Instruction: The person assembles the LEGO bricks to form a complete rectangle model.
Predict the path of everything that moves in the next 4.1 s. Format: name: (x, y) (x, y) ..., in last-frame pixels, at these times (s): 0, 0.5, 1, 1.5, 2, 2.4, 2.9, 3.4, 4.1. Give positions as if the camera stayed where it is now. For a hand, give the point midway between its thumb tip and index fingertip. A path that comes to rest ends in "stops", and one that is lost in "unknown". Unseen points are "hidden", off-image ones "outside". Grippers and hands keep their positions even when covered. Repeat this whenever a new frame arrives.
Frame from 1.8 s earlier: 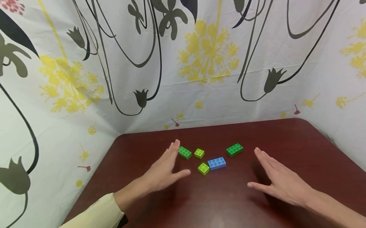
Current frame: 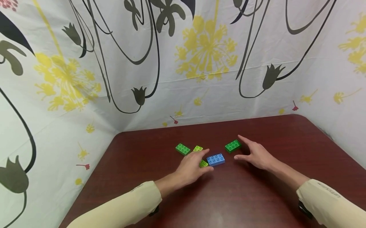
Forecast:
blue 2x4 LEGO brick: (216, 160) (216, 160) (217, 160) (217, 159) (213, 155) (211, 155) (206, 161) (202, 170) (200, 182)
dark green 2x4 LEGO brick: (233, 146) (233, 146) (233, 146) (231, 147) (230, 149) (227, 153) (224, 160) (222, 169) (218, 181)
left hand: (215, 159) (217, 162) (217, 161) (217, 159) (213, 156) (210, 157) (204, 161) (201, 170) (198, 182)
right hand: (239, 146) (236, 144) (236, 144) (238, 146) (238, 148) (234, 152) (232, 160) (229, 169) (224, 180)

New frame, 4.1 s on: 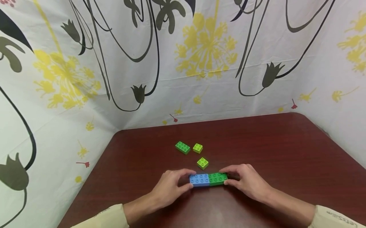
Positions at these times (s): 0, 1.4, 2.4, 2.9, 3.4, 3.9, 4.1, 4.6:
left hand: (198, 180) (199, 183) (199, 183) (199, 183) (200, 182) (195, 164) (190, 151) (184, 138)

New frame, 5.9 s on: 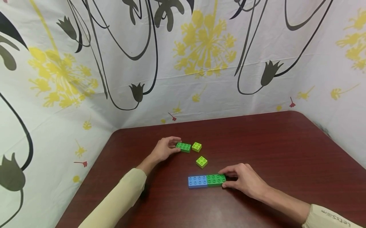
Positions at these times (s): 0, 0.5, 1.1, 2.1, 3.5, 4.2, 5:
bright green 2x4 LEGO brick: (184, 147) (182, 148) (183, 149) (199, 164) (207, 177) stops
left hand: (184, 144) (182, 145) (183, 147) (198, 163) (207, 176) stops
right hand: (222, 180) (222, 180) (222, 180) (223, 180) (222, 180) (223, 180) (214, 174)

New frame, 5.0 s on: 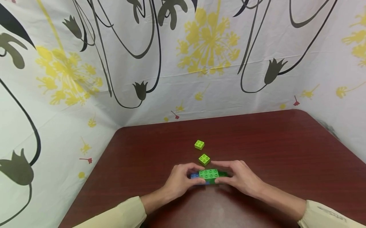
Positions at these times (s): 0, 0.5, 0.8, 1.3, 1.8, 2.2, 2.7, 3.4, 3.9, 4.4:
right hand: (216, 171) (215, 173) (215, 174) (215, 174) (214, 175) (214, 175) (214, 175) (213, 176) (214, 176) (212, 161)

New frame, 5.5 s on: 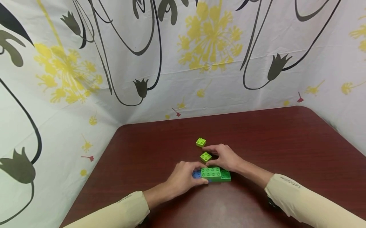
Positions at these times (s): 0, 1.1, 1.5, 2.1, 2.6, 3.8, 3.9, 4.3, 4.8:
lime 2x2 LEGO brick: (206, 157) (207, 159) (212, 156) (223, 159) (227, 166) (225, 172) stops
right hand: (207, 156) (209, 157) (214, 156) (224, 159) (227, 167) (226, 173) stops

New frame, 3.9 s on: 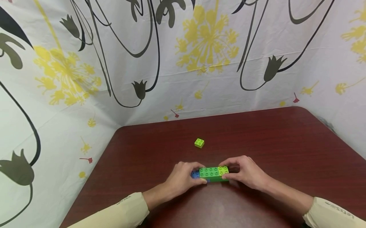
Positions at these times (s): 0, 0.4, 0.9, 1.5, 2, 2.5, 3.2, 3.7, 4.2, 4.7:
left hand: (210, 175) (210, 175) (210, 175) (211, 176) (209, 169) (199, 142) (200, 138) (203, 140) (204, 142) (203, 146)

